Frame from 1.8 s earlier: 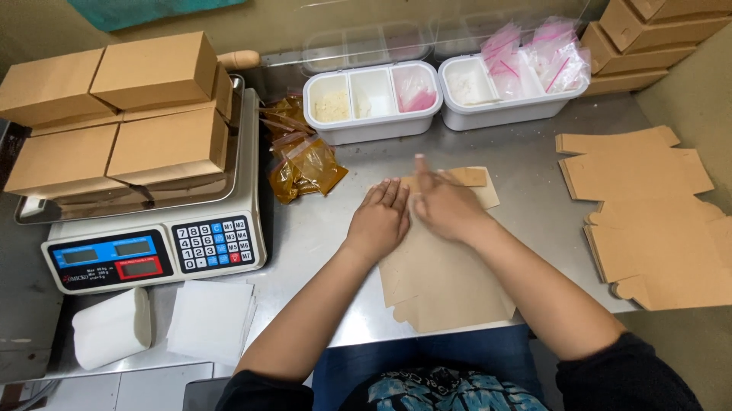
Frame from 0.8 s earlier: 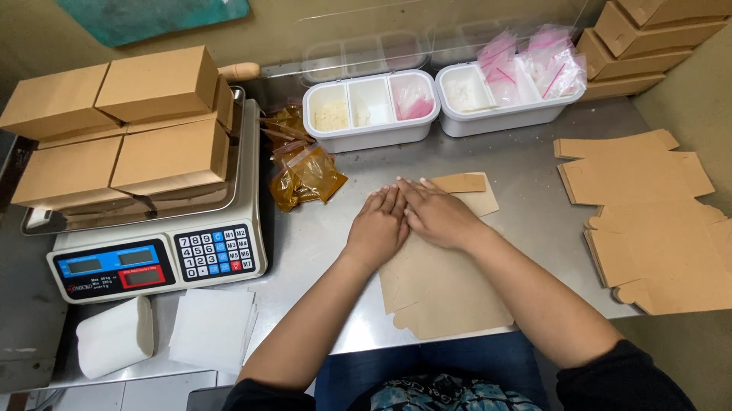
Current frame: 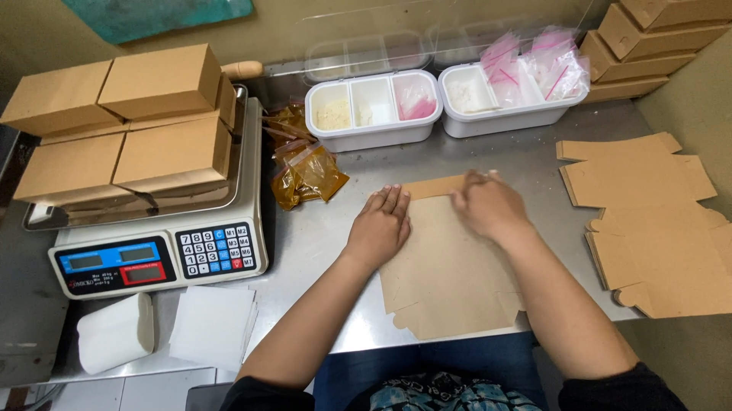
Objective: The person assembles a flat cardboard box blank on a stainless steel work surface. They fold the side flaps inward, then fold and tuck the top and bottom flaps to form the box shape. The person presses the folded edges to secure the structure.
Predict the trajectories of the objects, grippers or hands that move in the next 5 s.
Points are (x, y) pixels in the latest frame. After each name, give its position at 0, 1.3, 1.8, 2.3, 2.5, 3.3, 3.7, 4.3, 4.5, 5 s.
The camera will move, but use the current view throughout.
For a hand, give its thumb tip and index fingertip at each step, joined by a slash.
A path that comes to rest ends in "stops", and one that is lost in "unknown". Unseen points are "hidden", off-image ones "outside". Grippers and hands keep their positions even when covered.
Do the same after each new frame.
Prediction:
flat cardboard box blank: (446, 255) (448, 253) (448, 254) (447, 255) (449, 256) (442, 240) (445, 232) stops
left hand: (407, 219)/(406, 194) (408, 220)/(407, 194) (408, 219)/(407, 194) (408, 218)/(407, 194) (408, 215)/(406, 186) (407, 210)/(402, 168) (459, 307)/(451, 265) (463, 305)/(450, 260) (463, 305)/(450, 260) (474, 306)/(459, 252)
right hand: (453, 195)/(469, 186) (432, 197)/(448, 175) (445, 200)/(473, 176) (451, 195)/(478, 179) (474, 181)/(492, 154) (535, 189)/(541, 163) (584, 256)/(559, 238) (584, 239)/(546, 233) (583, 236)/(546, 232) (487, 290)/(480, 261)

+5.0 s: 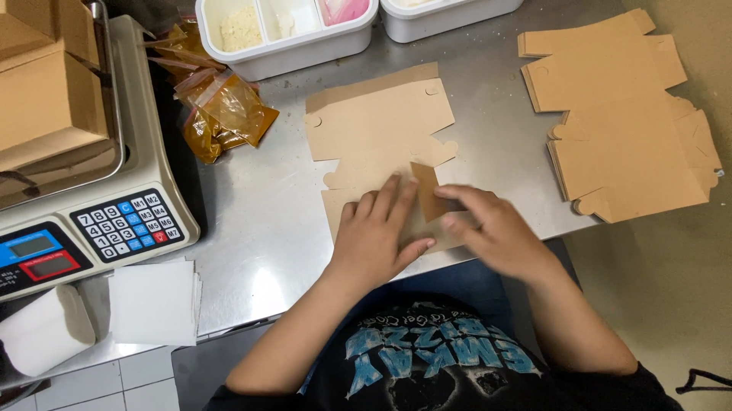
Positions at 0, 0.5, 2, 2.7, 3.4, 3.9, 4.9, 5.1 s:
left hand: (431, 242)/(412, 184) (429, 244)/(418, 204) stops
right hand: (444, 223)/(436, 191) (432, 233)/(440, 207) (446, 216)/(443, 206) (449, 222)/(446, 213) (445, 204)/(441, 195) (448, 219)/(444, 211) (445, 210)/(442, 199) (447, 213)/(444, 203)

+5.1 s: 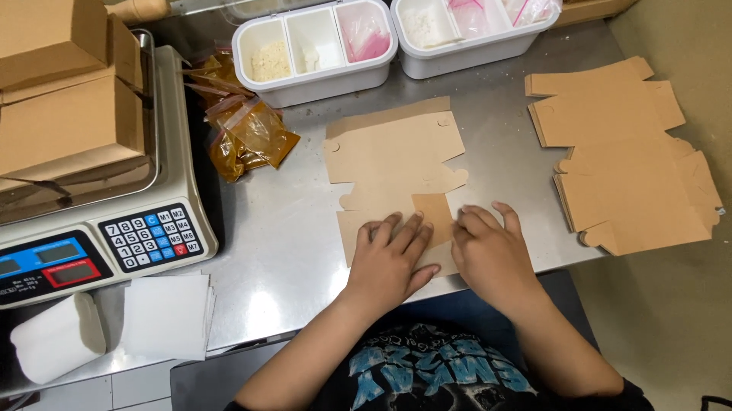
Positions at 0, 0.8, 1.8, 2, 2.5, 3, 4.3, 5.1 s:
left hand: (437, 268)/(429, 229) (437, 268)/(430, 231) (442, 268)/(431, 229) (447, 261)/(432, 228) stops
right hand: (458, 240)/(454, 230) (450, 219)/(450, 212) (483, 260)/(474, 223) (459, 272)/(447, 254) (451, 216)/(448, 208) (452, 232)/(452, 226) (467, 273)/(470, 265) (470, 271)/(471, 266)

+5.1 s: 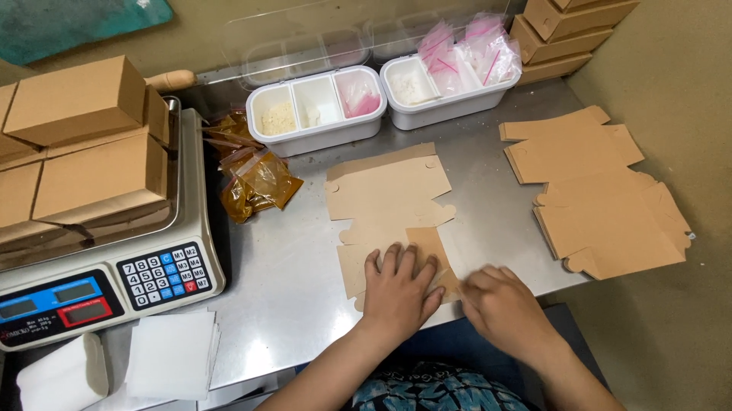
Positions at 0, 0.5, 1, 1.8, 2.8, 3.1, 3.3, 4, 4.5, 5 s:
left hand: (443, 289)/(432, 259) (442, 291)/(432, 263) (442, 293)/(431, 246) (444, 288)/(430, 247) (439, 290)/(427, 236) (443, 293)/(427, 240) (444, 287)/(428, 235) stops
right hand: (462, 297)/(464, 293) (478, 360)/(484, 370) (494, 397)/(479, 384) (484, 322)/(494, 330) (436, 233)/(433, 231) (441, 267)/(447, 267) (457, 292)/(462, 288) (460, 299)/(463, 291) (442, 257)/(445, 254) (436, 251)/(447, 255)

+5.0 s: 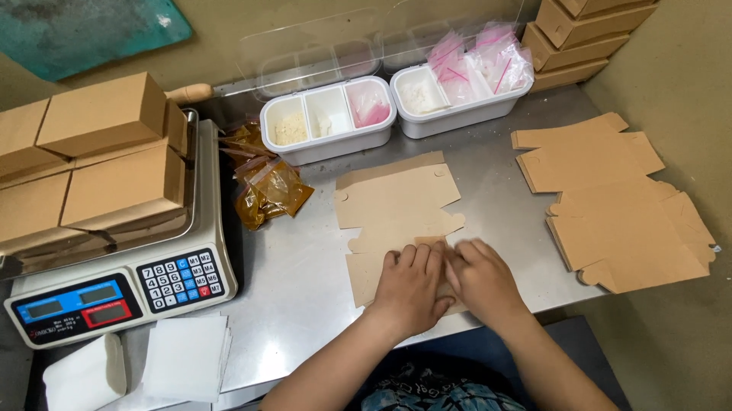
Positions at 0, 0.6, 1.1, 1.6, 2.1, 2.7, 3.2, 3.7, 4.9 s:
left hand: (452, 300)/(439, 243) (452, 299)/(437, 243) (389, 314)/(362, 274) (348, 298)/(332, 269) (412, 328)/(394, 286) (417, 312)/(384, 266) (420, 305)/(388, 264) (423, 327)/(390, 278) (427, 348)/(392, 292)
right hand: (444, 261)/(456, 264) (454, 290)/(464, 290) (438, 261)/(444, 242) (436, 264)/(430, 245) (411, 291)/(401, 268) (411, 296)/(406, 269) stops

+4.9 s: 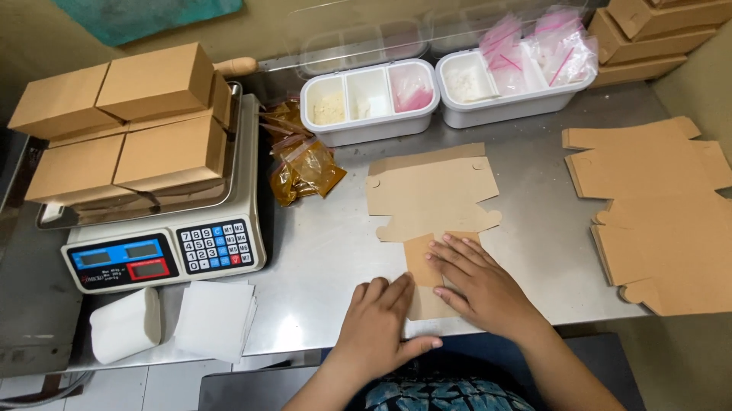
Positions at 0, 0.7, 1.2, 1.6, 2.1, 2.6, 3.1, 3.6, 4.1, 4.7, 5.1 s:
left hand: (441, 342)/(412, 282) (440, 339)/(412, 283) (446, 324)/(414, 274) (437, 301)/(409, 256) (435, 327)/(409, 275) (439, 340)/(411, 282) (440, 317)/(411, 269) (440, 300)/(408, 255) (410, 350)/(392, 281) (426, 343)/(421, 296) (422, 337)/(421, 307)

